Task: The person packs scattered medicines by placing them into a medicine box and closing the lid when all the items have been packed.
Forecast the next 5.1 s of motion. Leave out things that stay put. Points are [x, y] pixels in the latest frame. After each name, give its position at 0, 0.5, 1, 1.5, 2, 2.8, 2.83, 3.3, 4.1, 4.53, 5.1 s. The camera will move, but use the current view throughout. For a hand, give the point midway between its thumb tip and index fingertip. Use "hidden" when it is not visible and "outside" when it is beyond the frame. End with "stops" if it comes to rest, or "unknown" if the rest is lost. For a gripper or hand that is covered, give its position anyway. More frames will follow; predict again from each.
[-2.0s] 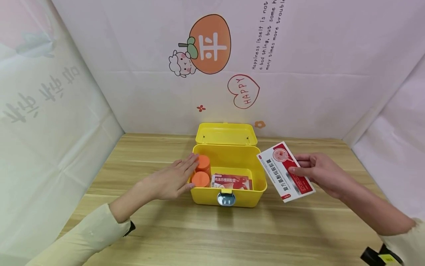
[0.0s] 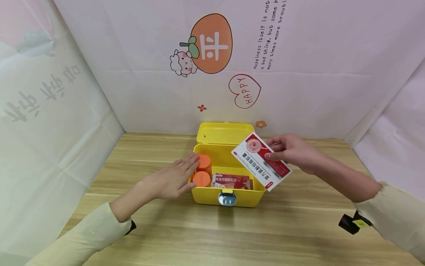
red and white medicine carton: [261, 162] [256, 161] [248, 160] [242, 160] [240, 163] [237, 171] [237, 171] [235, 175] [234, 178] stops
right hand: [267, 153] [260, 152] [253, 151] [247, 152] [244, 155] [239, 163] [238, 163] [236, 167] [234, 172] [234, 174] [234, 177]

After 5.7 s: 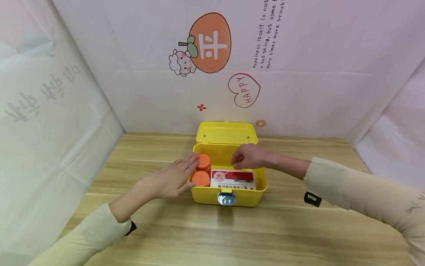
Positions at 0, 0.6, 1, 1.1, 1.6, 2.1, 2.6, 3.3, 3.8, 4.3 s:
yellow medicine box's hinged lid: [226, 133] [226, 133] [226, 133] [226, 133] [226, 133] [227, 133] [227, 132] [227, 127] [228, 121] [228, 120]
left hand: [202, 173] [198, 158] [193, 147] [192, 144] [194, 139] [202, 140] [205, 137] [204, 131] [202, 126] [202, 126]
right hand: [238, 167] [251, 147] [264, 137] [265, 135] [265, 136] [258, 139] [259, 138] [258, 132] [261, 126] [262, 126]

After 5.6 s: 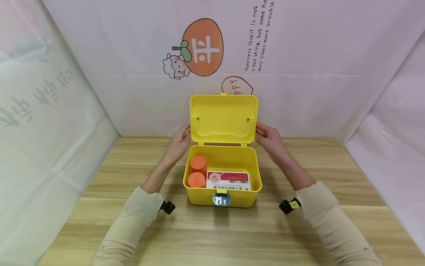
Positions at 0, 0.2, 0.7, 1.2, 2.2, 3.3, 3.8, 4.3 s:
yellow medicine box's hinged lid: [223, 119] [224, 119] [224, 119] [224, 120] [224, 123] [225, 129] [224, 134] [224, 142]
left hand: [195, 128] [195, 128] [194, 130] [195, 132] [193, 137] [192, 141] [190, 144] [189, 147]
right hand: [257, 127] [258, 128] [259, 129] [260, 131] [260, 135] [264, 144] [264, 148] [264, 154]

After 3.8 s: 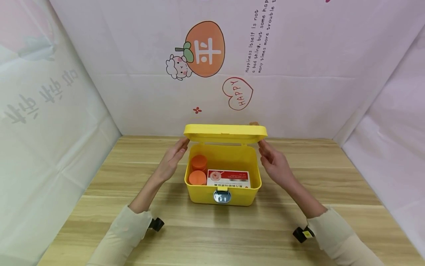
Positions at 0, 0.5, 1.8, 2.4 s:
yellow medicine box's hinged lid: [225, 133] [225, 141] [225, 156] hidden
left hand: [191, 142] [191, 146] [192, 156] unknown
right hand: [264, 147] [264, 153] [266, 163] unknown

